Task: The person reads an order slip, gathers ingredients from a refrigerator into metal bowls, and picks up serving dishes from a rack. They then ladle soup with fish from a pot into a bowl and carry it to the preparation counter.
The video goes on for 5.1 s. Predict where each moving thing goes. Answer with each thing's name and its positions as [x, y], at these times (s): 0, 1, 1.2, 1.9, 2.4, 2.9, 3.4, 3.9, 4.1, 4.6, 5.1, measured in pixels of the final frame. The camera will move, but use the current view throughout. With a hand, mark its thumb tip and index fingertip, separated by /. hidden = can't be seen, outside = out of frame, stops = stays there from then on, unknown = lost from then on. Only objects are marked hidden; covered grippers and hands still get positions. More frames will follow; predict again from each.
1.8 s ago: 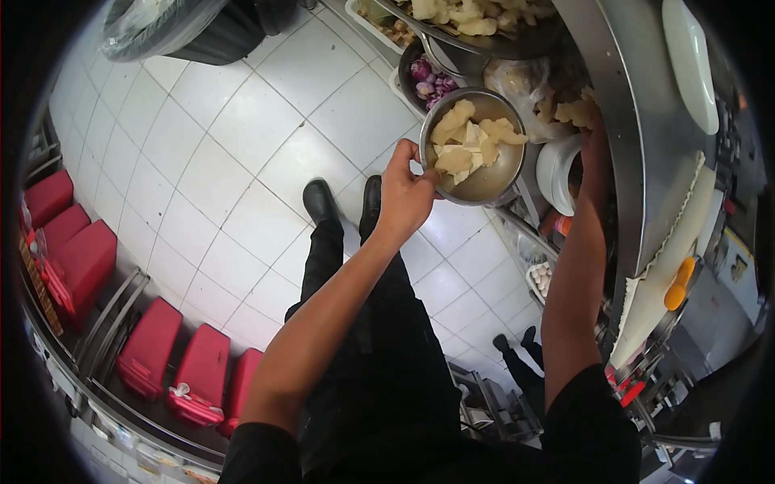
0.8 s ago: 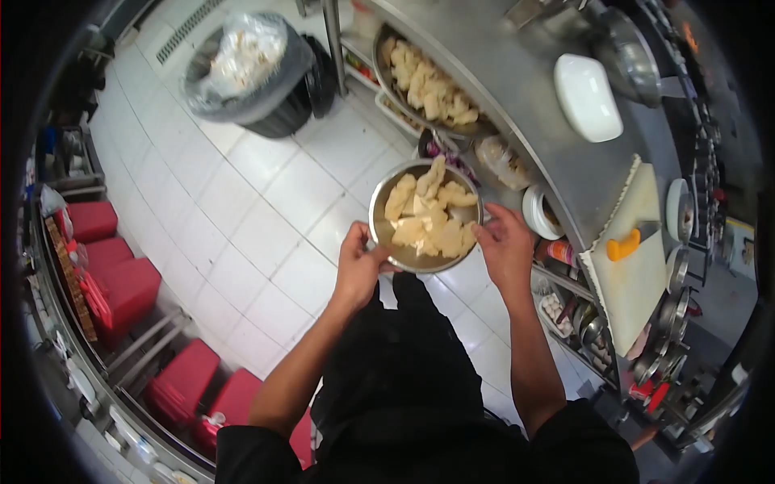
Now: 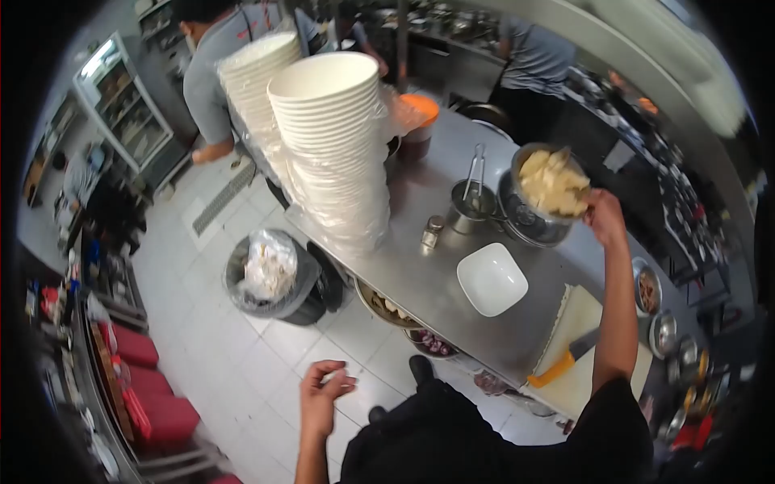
steel mixing bowl of food: [551, 184] [474, 182] hidden hidden hidden hidden hidden hidden hidden hidden hidden

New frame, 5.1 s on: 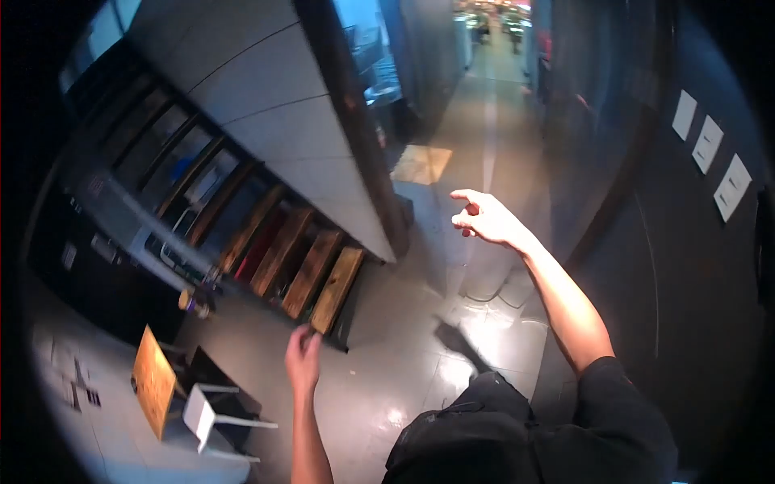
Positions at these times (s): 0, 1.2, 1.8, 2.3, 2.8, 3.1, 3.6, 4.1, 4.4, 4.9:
left hand: [318, 337]/[308, 328] [395, 31]/[381, 25] [384, 62]/[377, 60] [367, 52]/[363, 51] [337, 56]/[336, 56] [324, 64]/[324, 65] [324, 59]/[324, 59] [327, 62]/[327, 62] [331, 59]/[331, 59] [345, 49]/[345, 50]
right hand: [457, 220]/[453, 198] [597, 132]/[604, 134] [447, 72]/[447, 72] [416, 87]/[415, 88] [369, 72]/[368, 74] [364, 75]/[364, 76] [362, 68]/[362, 69] [341, 58]/[339, 58] [344, 59]/[344, 60] [357, 48]/[356, 47]

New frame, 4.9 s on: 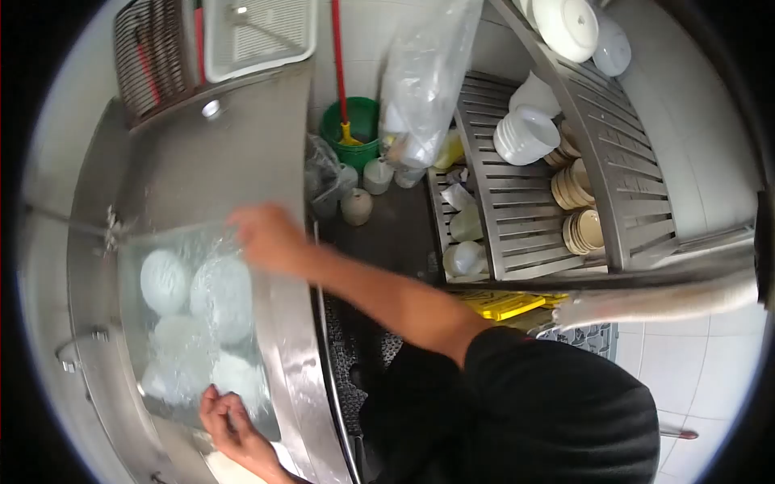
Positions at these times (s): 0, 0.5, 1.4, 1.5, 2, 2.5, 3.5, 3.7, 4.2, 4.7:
large white bowl: [532, 132] [535, 129] [391, 108] [298, 143] [197, 349] [87, 295] [429, 186] [406, 173] [382, 186] [374, 172]
beige clay pot with handles: [581, 181] [581, 181] [581, 181] [581, 181] [581, 181] [581, 181] [581, 181] [581, 175] [589, 179] [550, 179]
left hand: [234, 400]/[233, 400] [261, 276]/[259, 270] [236, 332]/[228, 330] [231, 348]/[222, 347] [205, 375]/[201, 380] [112, 318]/[67, 319] [408, 204]/[407, 172] [387, 189]/[390, 158] [362, 194]/[355, 171] [355, 189]/[349, 160]
right hand: [247, 241]/[235, 228] [539, 141]/[540, 152] [431, 117]/[433, 111] [341, 131]/[343, 112] [214, 323]/[214, 320] [113, 341]/[110, 350] [593, 201]/[583, 214] [592, 187]/[586, 196] [595, 190]/[598, 200] [567, 189]/[575, 184]

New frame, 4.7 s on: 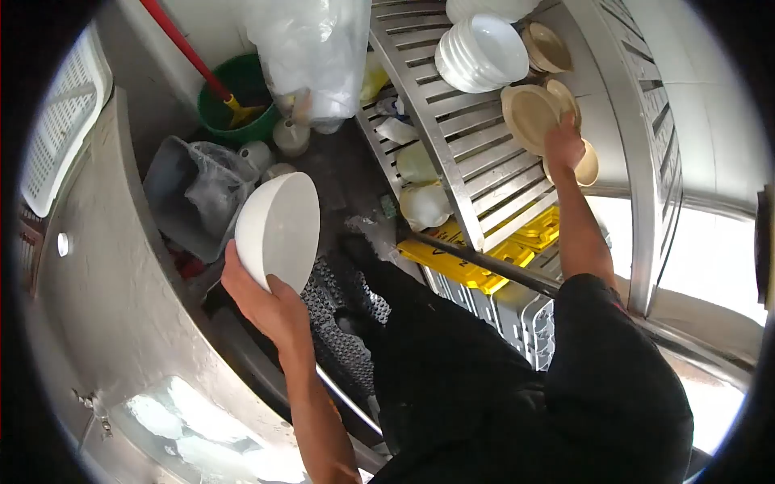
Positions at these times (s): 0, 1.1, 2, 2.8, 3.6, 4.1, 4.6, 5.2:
large white bowl: [279, 234] [320, 236] [320, 293] [326, 292] outside [499, 404] [569, 429] [557, 439]
beige clay pot with handles: [533, 117] [509, 151] [509, 151] [504, 148] [532, 340] [567, 419] [562, 459] [555, 457]
beige clay pot lid: [585, 165] [581, 163] [515, 149] [508, 146] [529, 370] [562, 417] [556, 455] [551, 456]
left hand: [265, 275]/[233, 242] [301, 270]/[276, 240] [308, 338]/[277, 310] [308, 345]/[273, 308] unknown
right hand: [555, 126]/[563, 119] [582, 169]/[587, 185] [528, 159]/[535, 169] [503, 159]/[498, 160] [546, 344]/[588, 323] [568, 426]/[576, 416] [556, 466]/[556, 462] [550, 462]/[550, 459]

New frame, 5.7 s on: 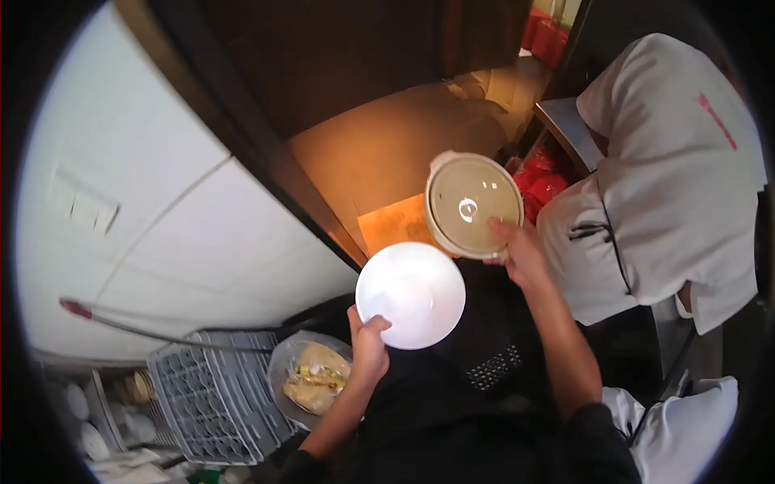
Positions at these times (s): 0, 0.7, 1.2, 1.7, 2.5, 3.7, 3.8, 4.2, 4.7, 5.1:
large white bowl: [411, 295] [389, 108] [382, 60] [452, 20] [517, 5] outside outside outside outside outside
beige clay pot with handles: [472, 206] [463, 46] [468, 30] [509, 38] [559, 16] [589, 29] [589, 29] [569, 14] outside outside
beige clay pot lid: [475, 207] [467, 43] [471, 28] [509, 36] [561, 15] [589, 27] [589, 27] [569, 11] outside outside
left hand: [386, 319]/[375, 299] [379, 118]/[364, 122] [373, 62]/[361, 66] [439, 16]/[436, 18] [505, 0]/[508, 1] outside outside outside outside outside
right hand: [494, 214]/[488, 209] [474, 48]/[472, 52] [474, 30]/[473, 35] [511, 36]/[511, 40] [558, 15]/[560, 21] [589, 26]/[589, 29] [589, 27]/[589, 29] [572, 12]/[572, 14] outside outside

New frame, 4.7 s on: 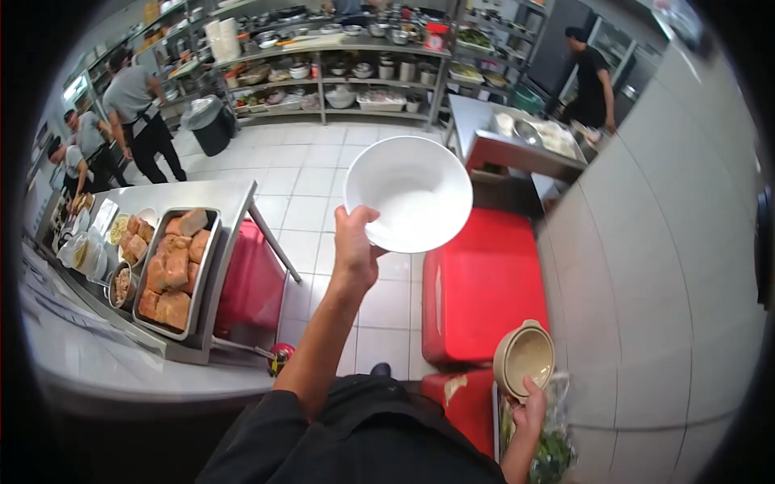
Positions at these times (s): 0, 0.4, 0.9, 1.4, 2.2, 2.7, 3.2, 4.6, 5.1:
large white bowl: [408, 194] [356, 139] [266, 153] [262, 89] [254, 75] [266, 65] [271, 66] [216, 98] [247, 114]
beige clay pot with handles: [524, 362] [484, 259] [396, 128] [376, 94] [360, 44] [366, 43] [374, 47] hidden hidden
beige clay pot lid: [528, 362] [484, 252] [393, 118] [372, 86] [358, 40] [364, 40] [379, 41] [213, 97] [157, 161]
left hand: [373, 211]/[366, 201] [332, 153]/[328, 151] [260, 157]/[254, 163] [254, 91]/[250, 95] [252, 73]/[246, 81] [266, 61]/[261, 69] [271, 64]/[265, 71] [223, 94]/[219, 104] [256, 98]/[260, 113]
right hand: [529, 376]/[527, 371] [491, 261]/[491, 258] [400, 120]/[399, 124] [375, 86]/[376, 91] [359, 43]/[362, 45] [367, 41]/[368, 44] [381, 38]/[382, 39] [217, 91]/[213, 95] [162, 154]/[159, 159]

